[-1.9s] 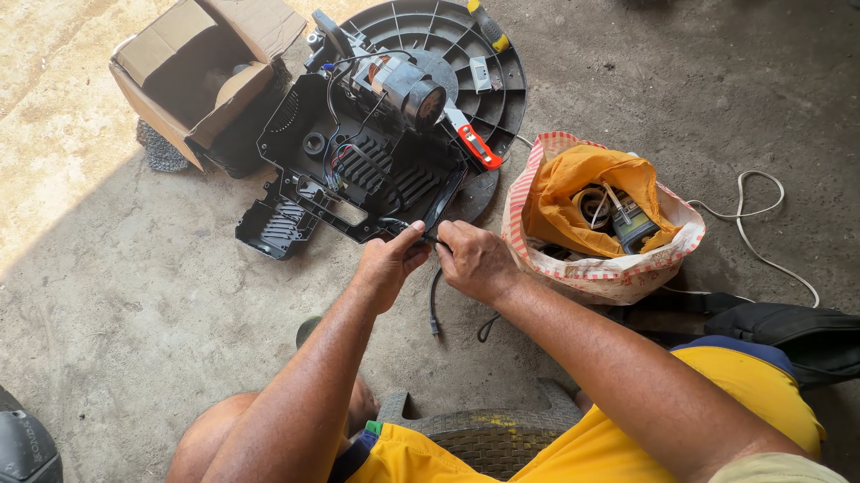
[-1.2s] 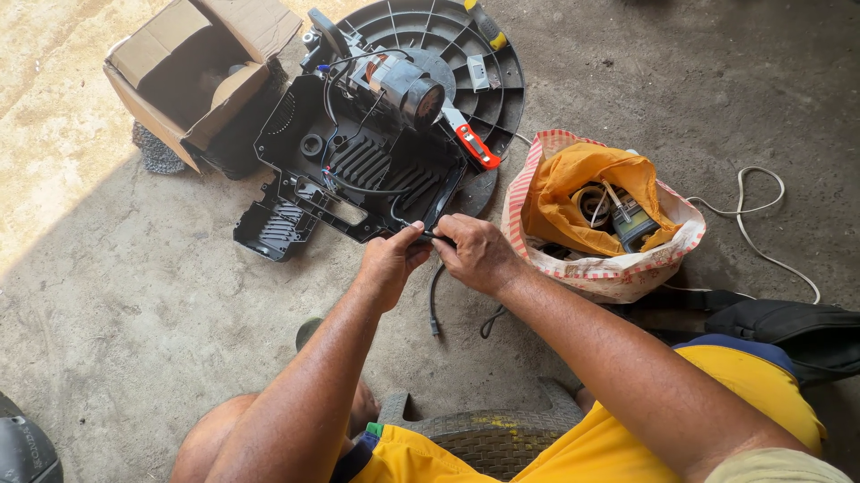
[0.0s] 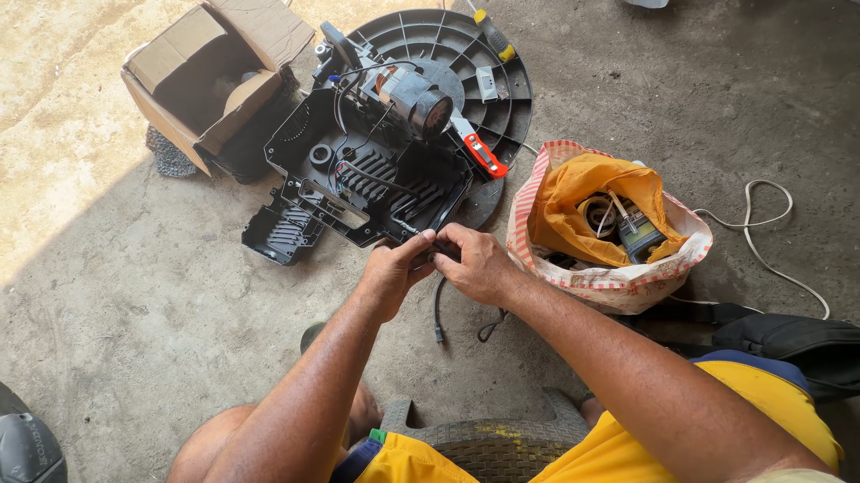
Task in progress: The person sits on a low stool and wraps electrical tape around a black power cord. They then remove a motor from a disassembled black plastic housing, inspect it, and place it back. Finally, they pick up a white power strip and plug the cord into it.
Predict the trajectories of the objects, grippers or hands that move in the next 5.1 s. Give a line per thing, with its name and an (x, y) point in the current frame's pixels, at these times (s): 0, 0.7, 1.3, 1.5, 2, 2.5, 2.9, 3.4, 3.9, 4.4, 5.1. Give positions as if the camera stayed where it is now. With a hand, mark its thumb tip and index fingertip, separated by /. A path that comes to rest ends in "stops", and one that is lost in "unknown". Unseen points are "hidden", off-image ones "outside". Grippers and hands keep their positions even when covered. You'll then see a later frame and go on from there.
black plastic housing: (367, 170) (353, 166) (351, 162) (350, 161) (355, 163) (365, 169) stops
black power cord: (441, 246) (440, 218) (441, 200) (441, 199) (434, 212) (450, 232) (452, 226) (441, 237) stops
left hand: (426, 235)/(431, 244) (423, 236)/(401, 215) (423, 233)/(395, 206) (422, 233)/(396, 206) (396, 216)/(403, 224) (404, 227)/(422, 238) (408, 224)/(427, 234) (406, 223)/(430, 237) (429, 234)/(437, 248) (427, 233)/(436, 247) (409, 226)/(433, 245)
right hand: (438, 257)/(440, 247) (433, 236)/(435, 177) (434, 222)/(426, 187) (433, 222)/(426, 188) (437, 223)/(427, 211) (459, 240)/(456, 248) (461, 235)/(457, 236) (449, 246)/(450, 244) (448, 251)/(449, 248) (447, 245)/(446, 258) (449, 248)/(448, 250)

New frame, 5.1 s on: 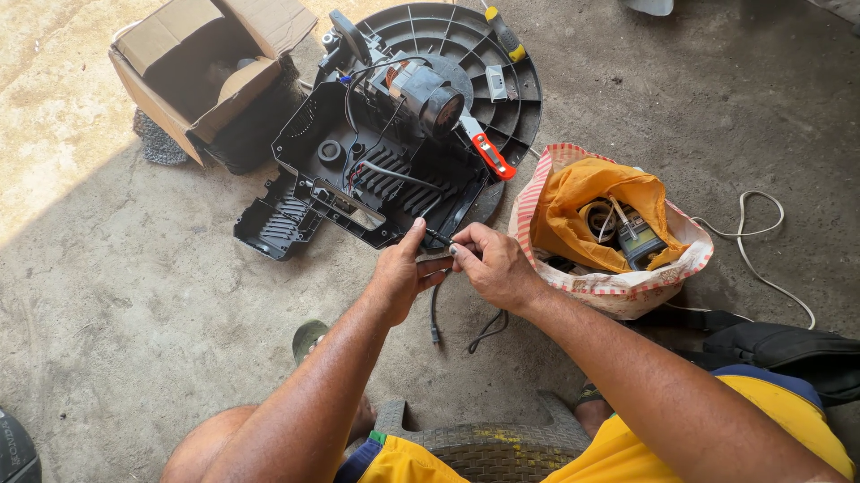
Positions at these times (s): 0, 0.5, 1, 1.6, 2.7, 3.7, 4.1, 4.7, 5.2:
black power cord: (446, 241) (447, 245) (447, 245) (446, 246) (444, 245) (440, 244) (445, 238) (445, 205) (447, 191)
left hand: (416, 224)/(438, 244) (431, 230)/(438, 250) (435, 231)/(443, 250) (438, 236)/(444, 255) (435, 229)/(443, 241) (425, 223)/(445, 245) (432, 219)/(446, 243) (417, 188)/(436, 225) (404, 183)/(431, 222)
right hand: (456, 248)/(454, 249) (455, 254)/(454, 247) (453, 249)/(453, 244) (457, 252)/(453, 249) (450, 242)/(457, 253) (448, 245)/(444, 249) (452, 242)/(449, 241) (456, 208)/(459, 213) (466, 196)/(446, 189)

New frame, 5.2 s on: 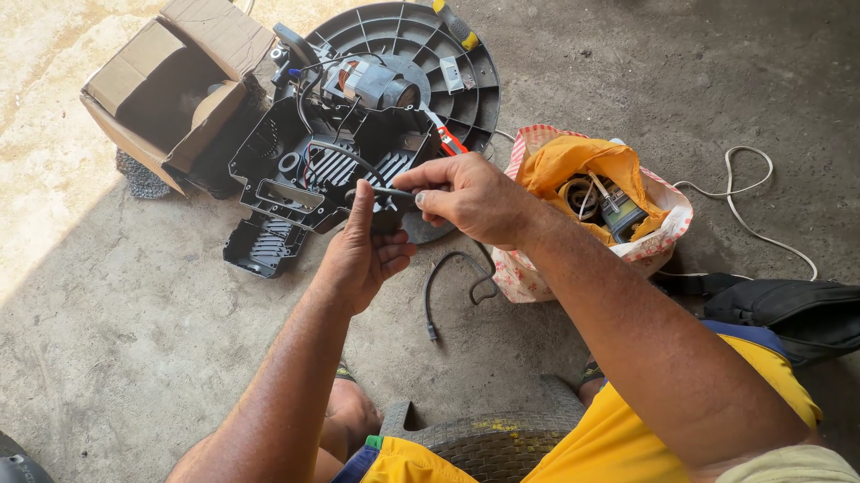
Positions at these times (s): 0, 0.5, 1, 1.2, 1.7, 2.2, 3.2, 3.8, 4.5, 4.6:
black plastic housing: (336, 166) (335, 166) (335, 166) (338, 170) (342, 177) (327, 181) (332, 173) stops
black power cord: (400, 193) (401, 211) (403, 220) (408, 225) (418, 194) (419, 191) (452, 231) (439, 235) (431, 238) (430, 237)
left hand: (359, 189)/(397, 225) (384, 206)/(405, 227) (377, 202)/(409, 226) (382, 208)/(419, 228) (397, 227)/(408, 239) (372, 226)/(405, 240) (398, 227)/(413, 239) (402, 231)/(418, 241) stops
right hand: (420, 195)/(400, 191) (412, 215)/(412, 205) (419, 227)/(418, 220) (420, 229)/(424, 229) (438, 192)/(439, 216) (445, 193)/(434, 200) (481, 228)/(484, 242) (447, 238)/(453, 244) (437, 244)/(436, 238) (437, 244)/(436, 238)

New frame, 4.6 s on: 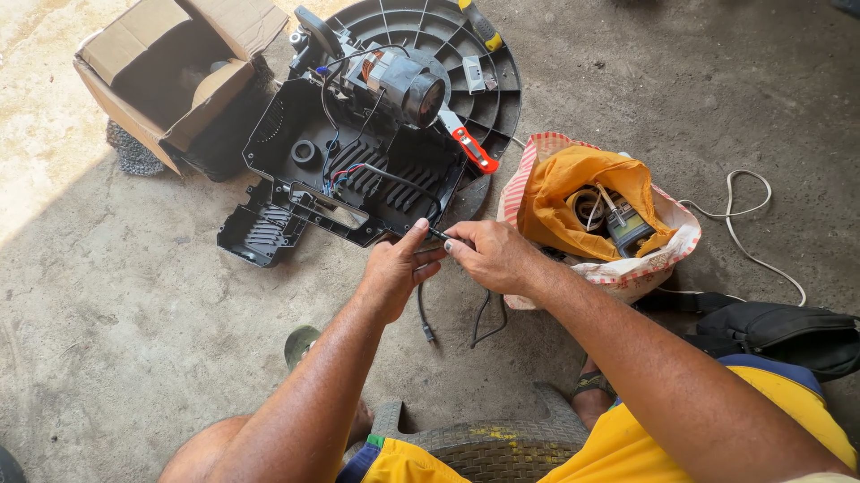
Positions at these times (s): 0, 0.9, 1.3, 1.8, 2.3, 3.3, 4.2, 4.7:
black power cord: (442, 236) (442, 238) (444, 233) (447, 202) (440, 194) (458, 207) (457, 201) (450, 200)
left hand: (421, 225)/(434, 239) (424, 224)/(437, 237) (415, 217)/(436, 230) (418, 220)/(410, 206) (400, 189)/(421, 197) (451, 213)/(450, 210) (449, 204)/(443, 203) (442, 203)/(437, 205)
right hand: (450, 243)/(448, 238) (454, 240)/(446, 243) (458, 224)/(452, 249) (468, 207)/(452, 217) (457, 203)/(442, 208) (472, 210)/(469, 205) (472, 211)/(467, 202) (467, 214)/(462, 208)

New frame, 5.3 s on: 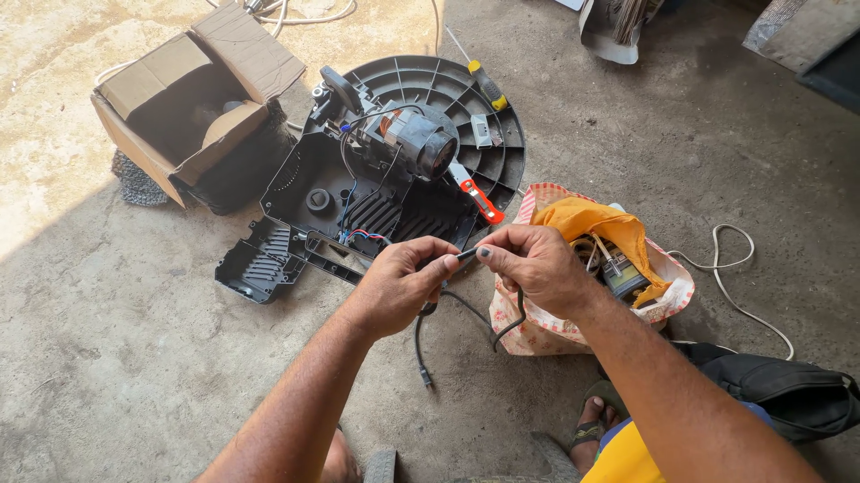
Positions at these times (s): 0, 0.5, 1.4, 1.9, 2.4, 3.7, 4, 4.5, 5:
black power cord: (466, 254) (465, 261) (465, 238) (455, 257) (454, 283) (451, 281) (455, 281) (450, 278) (442, 272)
left hand: (457, 260)/(462, 265) (455, 263)/(458, 269) (447, 264)/(446, 253) (424, 264)/(426, 258) (436, 286)/(437, 279) (424, 281)/(420, 276) (421, 289)/(430, 307) (408, 257)/(440, 276) (428, 261)/(447, 282)
right hand: (483, 253)/(475, 254) (480, 263)/(473, 264) (496, 239)/(491, 240) (480, 264)/(472, 266) (472, 292)/(468, 284) (467, 282)/(474, 300) (470, 280)/(460, 280) (462, 278)/(461, 292) (451, 273)/(450, 275)

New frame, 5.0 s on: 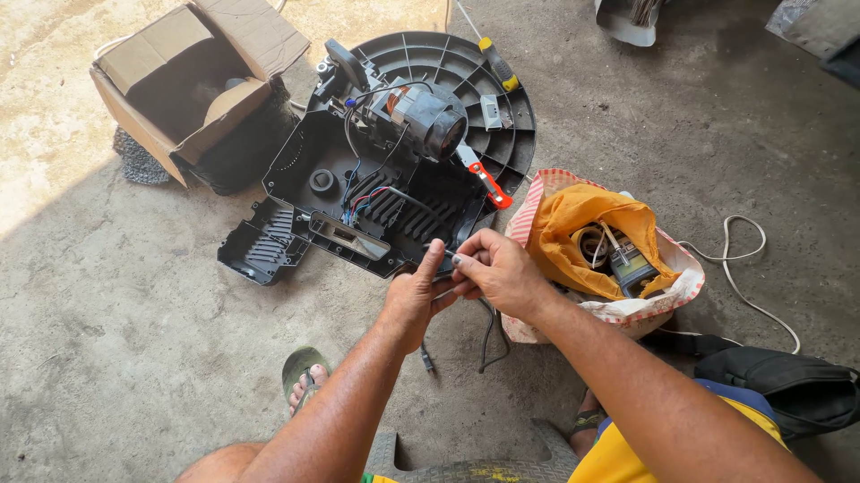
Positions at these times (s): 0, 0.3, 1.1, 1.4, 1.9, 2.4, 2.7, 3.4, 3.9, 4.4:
black power cord: (450, 256) (457, 262) (459, 265) (455, 267) (451, 241) (457, 231) (452, 232) (407, 286) (410, 295) (430, 294)
left hand: (436, 245)/(455, 268) (440, 247)/(451, 271) (450, 253)/(458, 269) (446, 252)/(456, 265) (430, 242)/(445, 262) (432, 261)/(439, 268) (427, 261)/(435, 268) (408, 254)/(416, 267) (420, 258)/(425, 273) (425, 284)/(434, 294)
right hand: (459, 258)/(458, 260) (473, 265)/(465, 260) (468, 264)/(467, 263) (467, 267)/(467, 268) (469, 245)/(467, 254) (469, 238)/(467, 233) (465, 240)/(463, 233) (444, 267)/(427, 260) (492, 217)/(501, 182) (445, 315)/(448, 304)

